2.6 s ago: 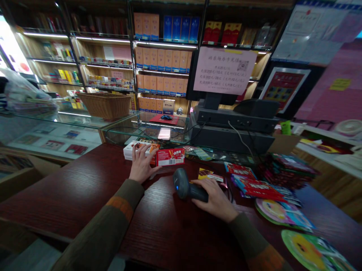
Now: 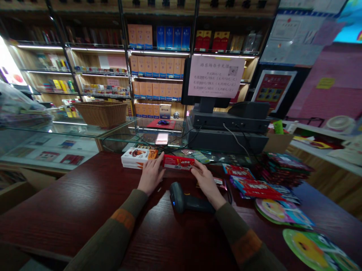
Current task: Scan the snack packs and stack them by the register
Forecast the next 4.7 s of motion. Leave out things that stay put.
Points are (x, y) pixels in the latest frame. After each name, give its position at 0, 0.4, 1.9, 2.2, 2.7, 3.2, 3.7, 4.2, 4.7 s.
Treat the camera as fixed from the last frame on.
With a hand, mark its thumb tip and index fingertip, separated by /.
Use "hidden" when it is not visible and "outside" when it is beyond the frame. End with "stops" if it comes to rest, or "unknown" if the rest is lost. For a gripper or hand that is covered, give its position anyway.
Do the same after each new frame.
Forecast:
red snack pack: (179, 163) (168, 154) (140, 153) stops
left hand: (163, 168)/(162, 153) (151, 160)/(151, 152) (122, 160)/(123, 155) (124, 160)/(124, 155) (124, 160)/(122, 154) (132, 157)/(134, 152) (148, 160)/(151, 157) (164, 164)/(166, 162) (188, 164)/(191, 163)
right hand: (192, 169)/(191, 159) (181, 163)/(182, 154) (144, 167)/(146, 151) (146, 168)/(147, 152) (148, 168)/(148, 151) (164, 166)/(164, 152) (189, 168)/(188, 155) (219, 173)/(215, 162) (240, 176)/(235, 165)

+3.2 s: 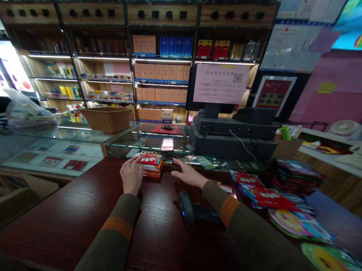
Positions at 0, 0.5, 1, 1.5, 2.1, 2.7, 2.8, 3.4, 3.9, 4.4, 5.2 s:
red snack pack: (270, 197) (270, 197) (270, 197) (270, 197) (270, 197) (268, 196) (268, 197) (262, 186) (226, 170) (200, 166) (186, 170)
left hand: (139, 164)/(141, 158) (156, 167)/(158, 163) (172, 171)/(174, 168) (197, 172)/(199, 170) (239, 189)/(242, 183) (256, 201)/(254, 188) (256, 201)/(254, 187) (242, 188)/(245, 176) (209, 170)/(213, 161) (185, 165)/(187, 163) (171, 175)/(174, 159)
right hand: (172, 173)/(171, 159) (198, 175)/(195, 162) (229, 180)/(224, 169) (251, 184)/(244, 172) (280, 191)/(271, 180) (288, 200)/(280, 189) (287, 201)/(279, 189) (281, 194)/(272, 181) (244, 179)/(238, 170) (217, 171)/(213, 167) (202, 166)/(200, 167)

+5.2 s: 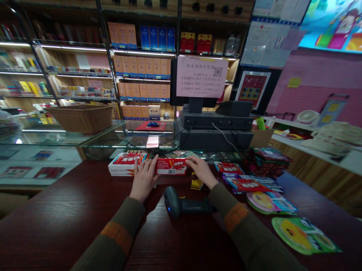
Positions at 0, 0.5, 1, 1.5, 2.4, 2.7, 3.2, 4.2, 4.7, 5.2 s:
red snack pack: (171, 166) (173, 169) (170, 169) (163, 166) (157, 164) (158, 163) (160, 164) (158, 163) (164, 168) (161, 162)
left hand: (156, 173)/(158, 156) (157, 177)/(159, 160) (156, 177)/(158, 161) (150, 176)/(150, 160) (145, 175)/(144, 157) (145, 174)/(144, 156) (146, 173)/(144, 157) (145, 172)/(144, 157) (149, 174)/(151, 160) (143, 169)/(145, 154)
right hand: (186, 160)/(184, 162) (186, 160)/(184, 163) (188, 163)/(185, 157) (190, 189)/(185, 180) (189, 214)/(182, 197) (186, 211)/(181, 195) (185, 211)/(181, 195) (185, 189)/(181, 178) unknown

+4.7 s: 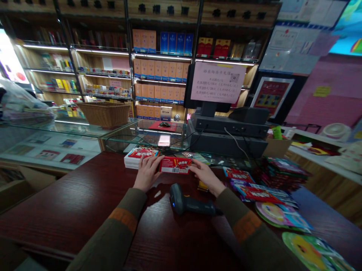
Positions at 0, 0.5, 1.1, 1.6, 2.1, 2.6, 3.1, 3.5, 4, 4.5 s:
red snack pack: (175, 165) (173, 159) (151, 152) (143, 155) stops
left hand: (160, 170)/(163, 156) (155, 164)/(158, 151) (134, 159)/(136, 151) (125, 162)/(129, 153) (123, 162)/(127, 155) (123, 162)/(127, 155) (122, 163)/(125, 154) (136, 159)/(140, 152) (164, 159)/(168, 155) (188, 163)/(191, 160)

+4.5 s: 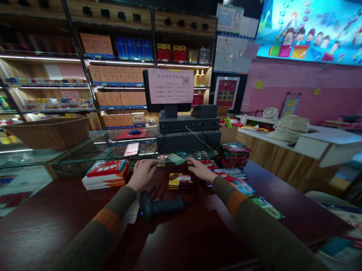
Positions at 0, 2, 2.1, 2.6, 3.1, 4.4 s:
red snack pack: (208, 164) (200, 164) (199, 164) (178, 158) (157, 160) (136, 175)
left hand: (154, 167)/(158, 163) (189, 165)/(190, 160) (187, 164)/(188, 159) (165, 160)/(168, 153) (136, 168)/(139, 155) (121, 186)/(121, 169)
right hand: (189, 168)/(185, 158) (210, 163)/(206, 159) (210, 161)/(206, 157) (193, 159)/(189, 154) (171, 161)/(167, 158) (148, 166)/(147, 163)

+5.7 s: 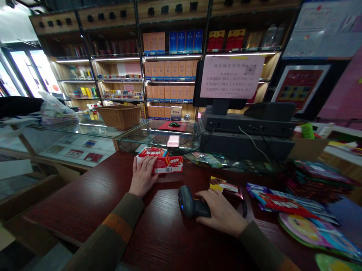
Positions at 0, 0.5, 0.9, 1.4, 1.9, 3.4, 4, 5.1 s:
handheld barcode scanner: (194, 205) (191, 201) (187, 202) (188, 201) (192, 204) (193, 195) (192, 203) (192, 207)
right hand: (199, 220)/(195, 200) (195, 213)/(193, 198) (190, 214)/(189, 200) (191, 214)/(190, 199) (195, 219)/(195, 202) (200, 208)/(195, 194) (199, 215)/(192, 197) (188, 168)/(185, 162)

